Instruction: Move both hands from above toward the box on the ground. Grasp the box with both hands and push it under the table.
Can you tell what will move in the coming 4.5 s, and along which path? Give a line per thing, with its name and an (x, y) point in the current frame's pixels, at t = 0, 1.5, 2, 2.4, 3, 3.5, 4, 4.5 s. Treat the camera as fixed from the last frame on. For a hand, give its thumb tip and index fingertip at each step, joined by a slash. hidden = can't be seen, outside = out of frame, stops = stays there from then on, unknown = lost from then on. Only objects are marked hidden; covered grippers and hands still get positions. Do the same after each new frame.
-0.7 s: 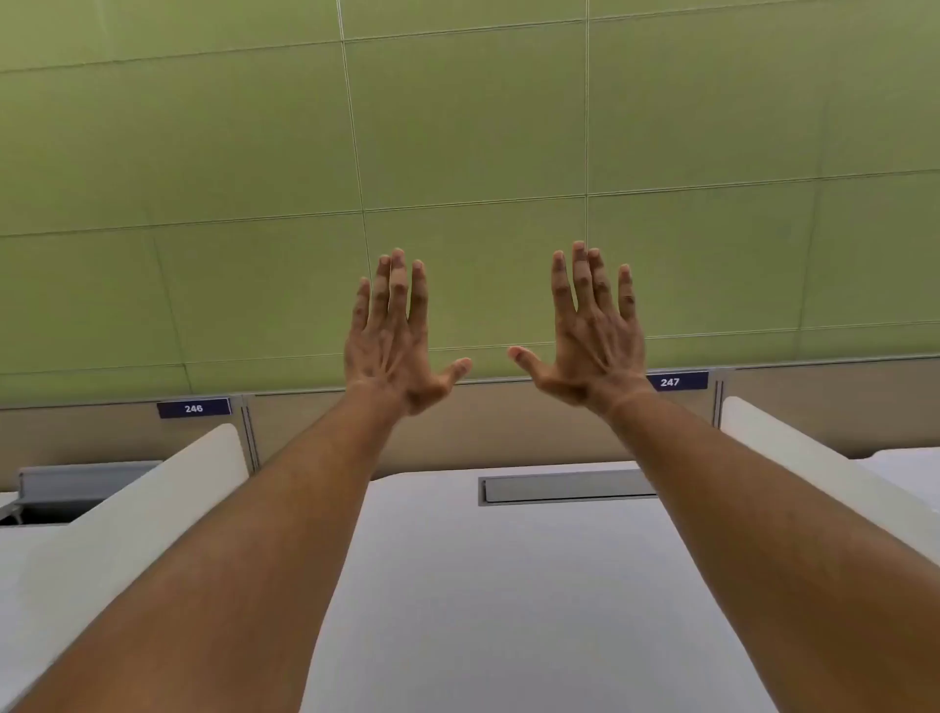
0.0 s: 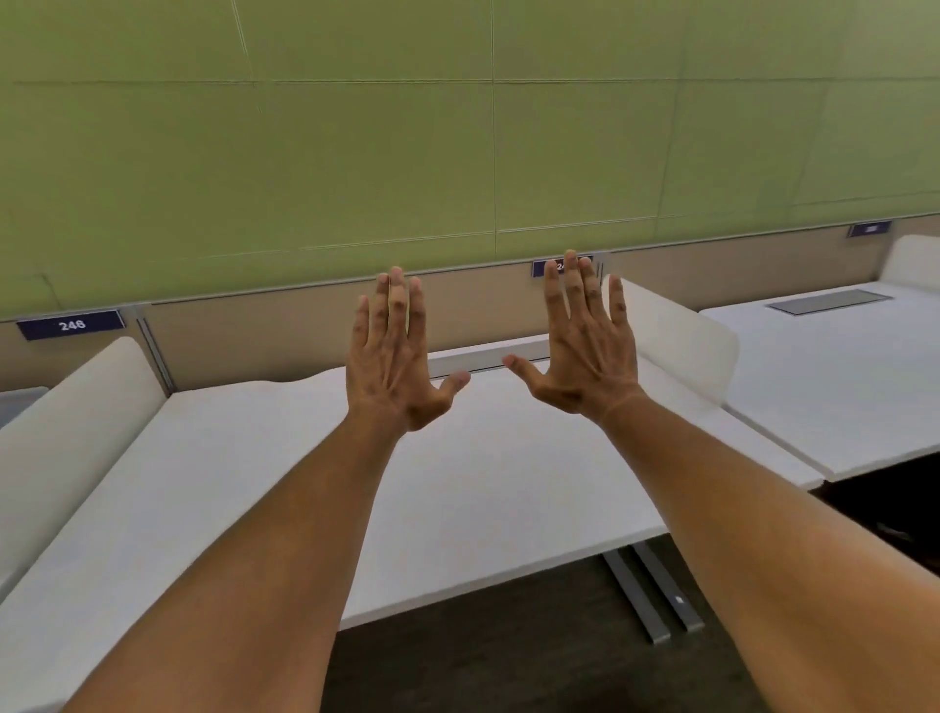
left hand: (470, 372)/(411, 281) outside outside outside outside outside outside outside
right hand: (511, 357)/(561, 270) outside outside outside outside outside outside outside

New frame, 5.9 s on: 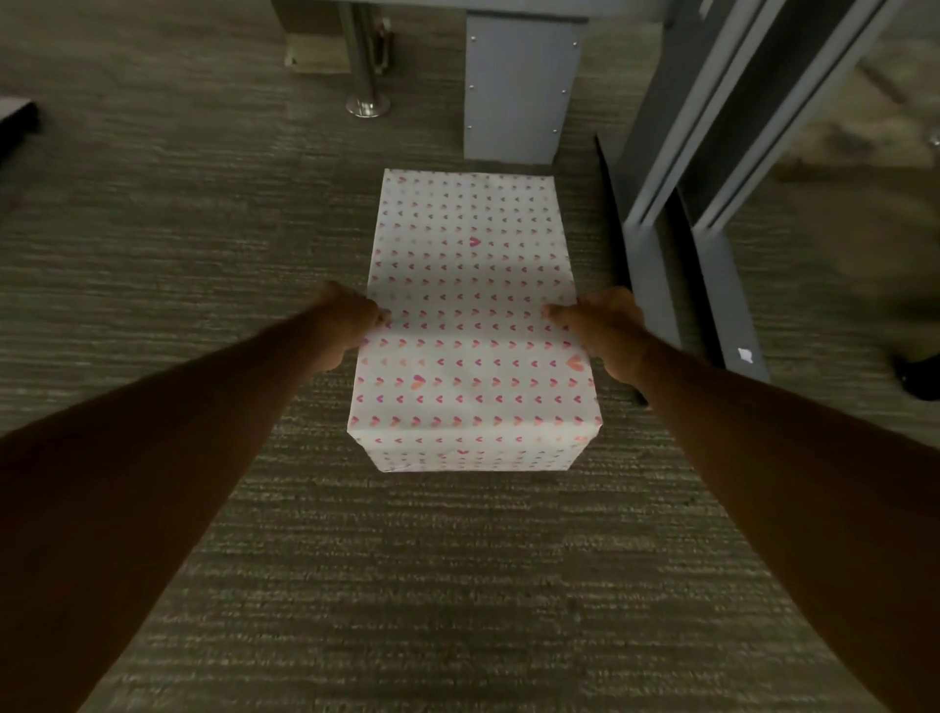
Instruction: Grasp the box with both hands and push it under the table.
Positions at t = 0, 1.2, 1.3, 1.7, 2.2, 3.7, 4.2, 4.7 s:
white box with pink hearts: (473, 316) (468, 320) (468, 320) (468, 320) (468, 320) (565, 287) (570, 282) (577, 289)
left hand: (386, 313)/(377, 309) (467, 281)/(417, 179) (473, 283)/(423, 178) (466, 287)/(417, 186) (437, 307)/(396, 232) unknown
right hand: (542, 306)/(566, 305) (500, 289)/(558, 198) (500, 290)/(559, 197) (503, 291)/(566, 199) (517, 293)/(573, 219) (628, 274)/(644, 272) (641, 266)/(653, 268) (625, 278)/(660, 258)

